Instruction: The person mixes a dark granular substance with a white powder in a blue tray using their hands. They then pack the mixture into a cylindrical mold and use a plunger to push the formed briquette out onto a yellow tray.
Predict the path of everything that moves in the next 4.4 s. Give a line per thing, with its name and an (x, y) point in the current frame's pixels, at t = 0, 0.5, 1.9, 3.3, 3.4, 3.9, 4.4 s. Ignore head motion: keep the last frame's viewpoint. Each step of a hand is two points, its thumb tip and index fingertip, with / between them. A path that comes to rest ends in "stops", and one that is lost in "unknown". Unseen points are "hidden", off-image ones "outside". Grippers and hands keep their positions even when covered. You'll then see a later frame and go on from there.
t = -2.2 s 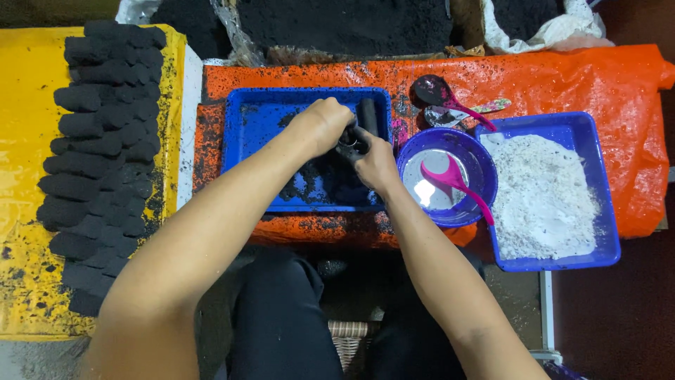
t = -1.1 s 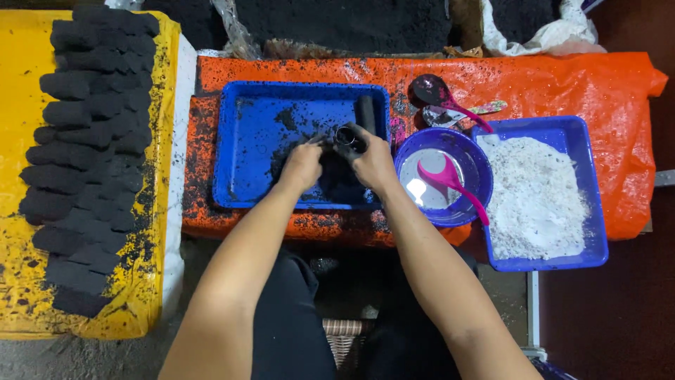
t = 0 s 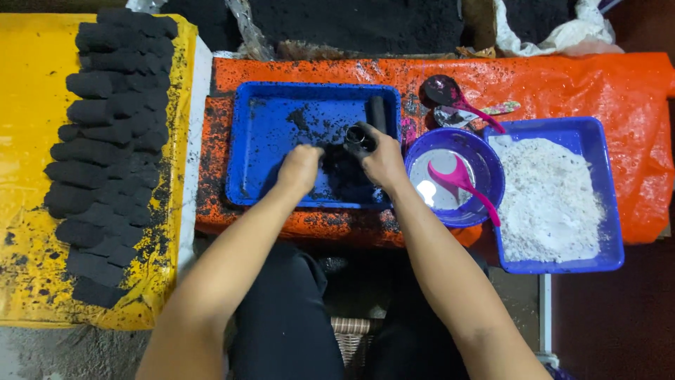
left hand: (314, 162)/(320, 163) (338, 118)/(347, 119) (345, 129)/(360, 130) (346, 131)/(355, 115) (343, 130)/(349, 119) (365, 134)/(374, 130) (356, 157)/(358, 134)
right hand: (350, 146)/(356, 122) (351, 144)/(355, 123) (358, 146)/(354, 134) (353, 144)/(357, 123) (353, 144)/(357, 123) (357, 146)/(360, 124) (364, 158)/(361, 141)

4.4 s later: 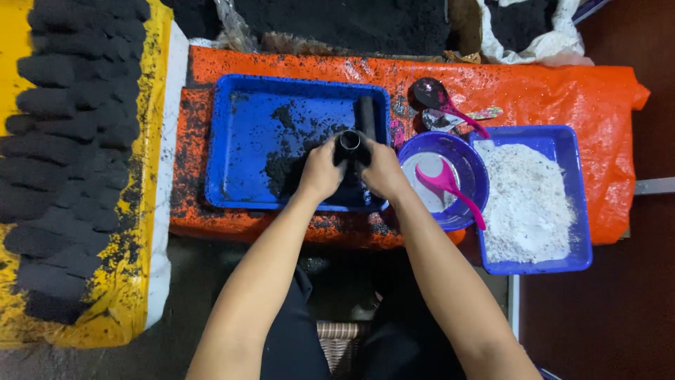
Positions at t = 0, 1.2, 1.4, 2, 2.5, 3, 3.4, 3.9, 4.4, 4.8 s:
cylindrical metal tube mold: (349, 146) (334, 151) (334, 154) (332, 155) (334, 154) hidden hidden hidden hidden (333, 150)
black plunger rod: (366, 116) (362, 105) (349, 121) (342, 130) (340, 131) (337, 118) (346, 105) (345, 109) (345, 111) (343, 116)
left hand: (347, 160)/(348, 136) (329, 167)/(330, 145) (335, 161)/(336, 152) (334, 162)/(338, 154) (339, 169)/(336, 153) (351, 149)/(348, 128) (355, 153)/(355, 135) (355, 156)/(356, 144) (356, 164)/(359, 154) (367, 181)/(372, 173)
right hand: (355, 161)/(352, 143) (378, 113)/(369, 84) (358, 108)/(368, 101) (344, 129)/(348, 120) (345, 133)/(345, 118) (323, 115)/(331, 116) (325, 98)/(339, 117) (324, 91)/(338, 117) (331, 90)/(342, 117) (327, 100)/(338, 118)

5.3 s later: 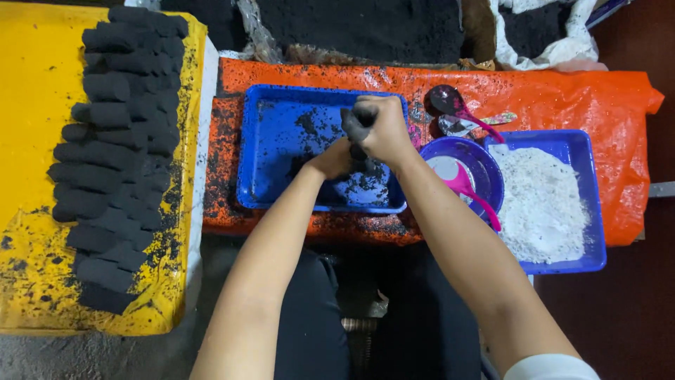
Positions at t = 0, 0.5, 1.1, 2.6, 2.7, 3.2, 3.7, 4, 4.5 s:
black plunger rod: (363, 122) (366, 118) (365, 121) (372, 118) stops
left hand: (357, 161)/(361, 157) (373, 144)/(369, 137) (362, 134)/(358, 131) (373, 156)/(371, 144) (379, 150)/(376, 138) (376, 146)/(372, 138) (366, 148)/(362, 143) (361, 139)/(357, 135) (369, 152)/(365, 144)
right hand: (344, 119)/(362, 130) (347, 115)/(364, 129) (344, 114)/(361, 128) (357, 114)/(369, 125) (358, 114)/(371, 125) (355, 114)/(371, 126) (356, 103)/(372, 123) (360, 99)/(368, 122) (358, 106)/(368, 120)

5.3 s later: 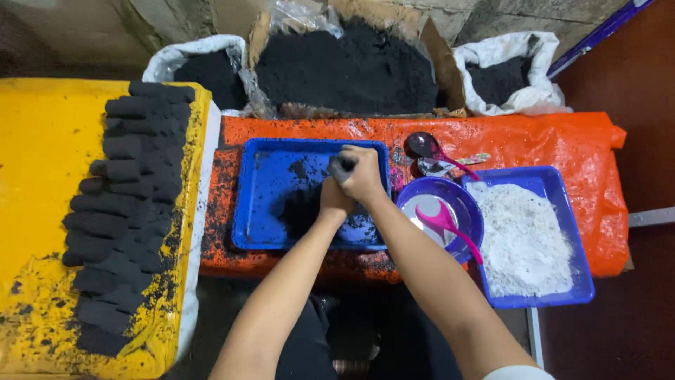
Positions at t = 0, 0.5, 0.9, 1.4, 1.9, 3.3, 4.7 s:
left hand: (357, 182)/(357, 180) (360, 183)/(360, 182) (361, 184)/(361, 181) (355, 183)/(355, 178) (346, 203)/(347, 200) (354, 180)/(347, 172) (343, 201)/(343, 196)

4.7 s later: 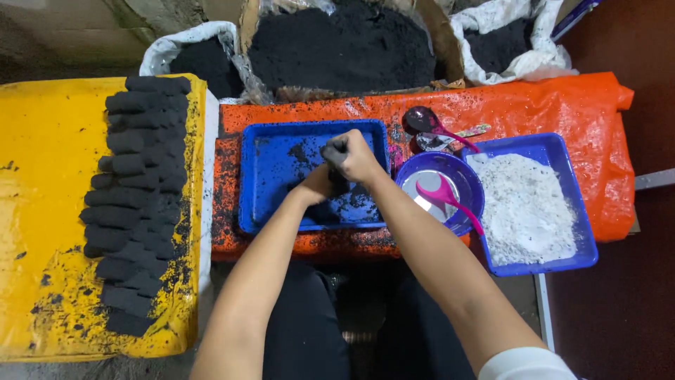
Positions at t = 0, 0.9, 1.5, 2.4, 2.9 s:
left hand: (343, 182)/(343, 178) (348, 176)/(347, 175) (343, 187)/(339, 186) (358, 190)/(356, 172) (363, 184)/(358, 166)

